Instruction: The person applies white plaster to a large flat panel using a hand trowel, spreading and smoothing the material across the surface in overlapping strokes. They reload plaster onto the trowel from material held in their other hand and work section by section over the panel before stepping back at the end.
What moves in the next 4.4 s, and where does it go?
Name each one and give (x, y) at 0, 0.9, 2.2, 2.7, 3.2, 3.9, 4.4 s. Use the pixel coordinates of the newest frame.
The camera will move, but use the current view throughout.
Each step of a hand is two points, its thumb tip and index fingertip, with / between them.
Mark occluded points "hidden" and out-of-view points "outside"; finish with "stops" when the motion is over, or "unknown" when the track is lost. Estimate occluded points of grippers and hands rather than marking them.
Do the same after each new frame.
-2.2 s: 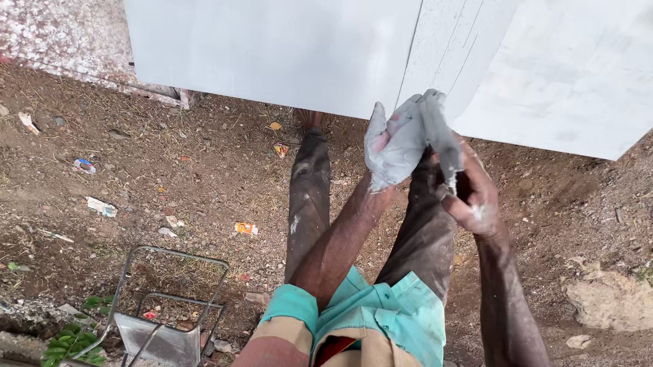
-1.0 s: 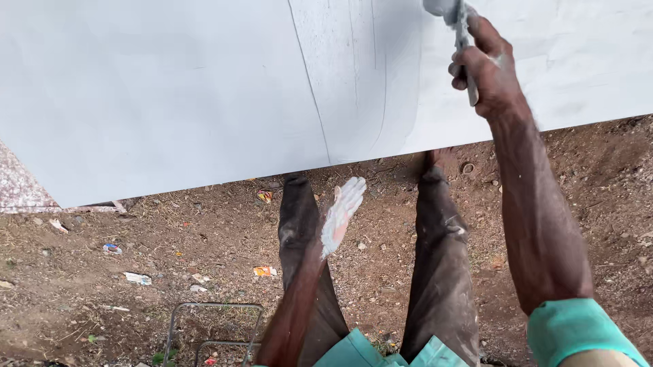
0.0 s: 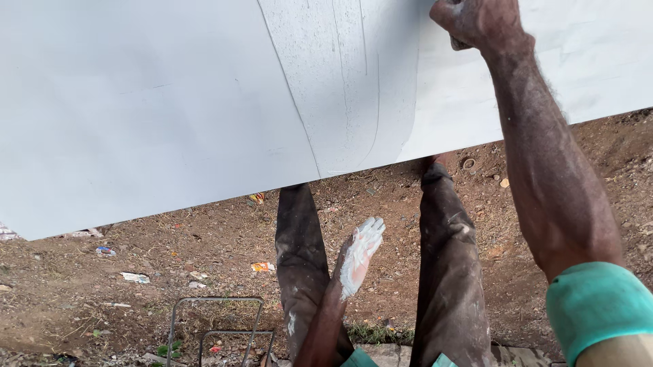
wide plaster-coated putty scraper: (458, 41) (416, 178) hidden hidden (344, 67) (419, 214) (437, 233)
left hand: (353, 231)/(374, 220) (346, 193)/(365, 188) (289, 229)/(315, 214) (287, 231)/(317, 215) (284, 232)/(315, 215) (310, 180)/(347, 166) (345, 159)/(413, 123)
right hand: (444, 32)/outside (409, 210)/(420, 171) unknown

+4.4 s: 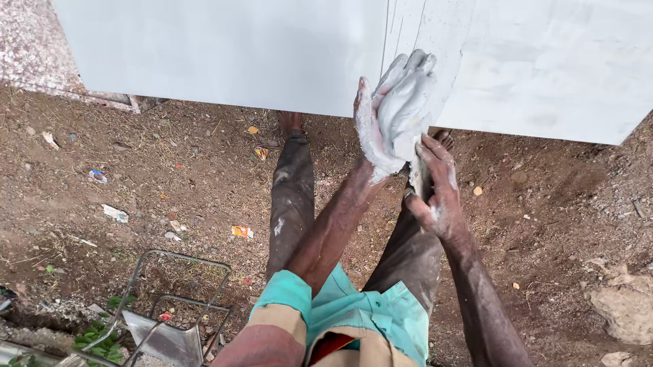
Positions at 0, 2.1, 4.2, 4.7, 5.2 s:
wide plaster-coated putty scraper: (416, 158) (489, 65) hidden hidden (420, 41)
left hand: (363, 78)/(417, 66) (381, 184)/(399, 182) (318, 169)/(344, 163) (321, 174)/(347, 168) (324, 174)/(349, 169)
right hand: (412, 200)/(421, 147) (480, 53)/(491, 21) unknown

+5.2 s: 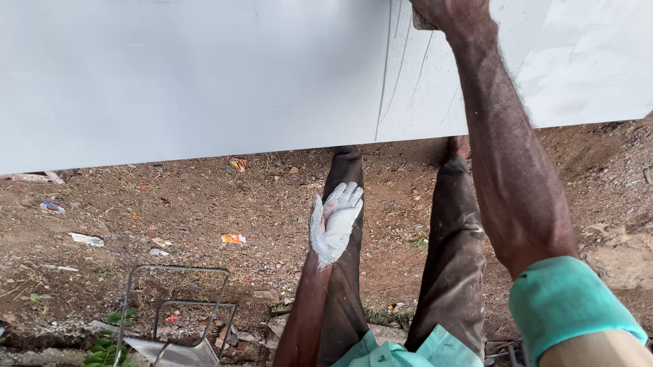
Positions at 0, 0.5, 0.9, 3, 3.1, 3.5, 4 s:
wide plaster-coated putty scraper: (420, 20) (390, 179) (524, 201) hidden (527, 45) (493, 94) (440, 159)
left hand: (315, 198)/(344, 185) (302, 196)/(327, 179) (400, 142)/(459, 147) (385, 197)/(405, 191) (386, 194)/(406, 187) (381, 190)/(401, 182) (374, 150)/(396, 142)
right hand: (405, 11)/outside (385, 192)/(391, 161) (543, 242)/(503, 210) unknown

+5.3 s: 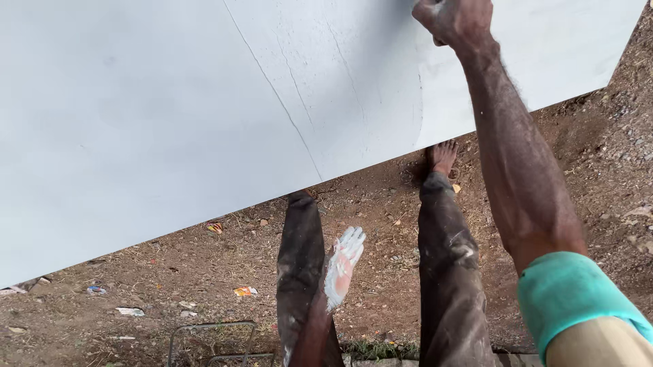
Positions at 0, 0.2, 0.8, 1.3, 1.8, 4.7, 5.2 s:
wide plaster-coated putty scraper: (440, 36) (439, 44) (435, 71) (433, 89) (389, 178) (337, 78) (380, 197)
left hand: (334, 236)/(354, 223) (337, 246)/(356, 233) (343, 241)/(363, 230) (347, 244)/(365, 232) (327, 196)/(347, 189) (292, 246)/(325, 234) (298, 228)/(312, 205)

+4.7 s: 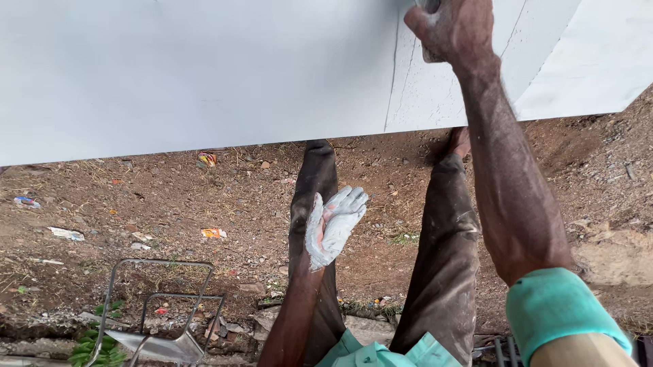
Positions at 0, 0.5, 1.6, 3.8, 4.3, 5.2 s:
wide plaster-coated putty scraper: (430, 25) (420, 164) (611, 181) hidden (514, 93) (448, 193)
left hand: (315, 195)/(348, 190) (335, 177)/(345, 157) (558, 101)/(569, 101) (451, 163)/(463, 156) (428, 174)/(434, 163) (413, 152)/(441, 138)
right hand: (418, 22)/outside (418, 197)/(420, 165) (623, 228)/(600, 166) unknown

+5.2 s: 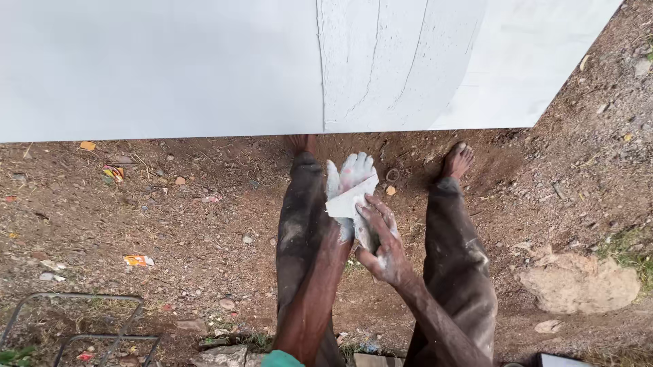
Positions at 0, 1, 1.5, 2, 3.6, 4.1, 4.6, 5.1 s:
wide plaster-coated putty scraper: (356, 207) hidden hidden hidden hidden hidden (351, 26) (408, 172)
left hand: (324, 164)/(357, 150) (314, 132)/(343, 120) (315, 137)/(343, 124) (294, 158)/(323, 143) (251, 174)/(289, 154) (258, 214)/(291, 197) (254, 212)/(286, 193) (265, 173)/(312, 162)

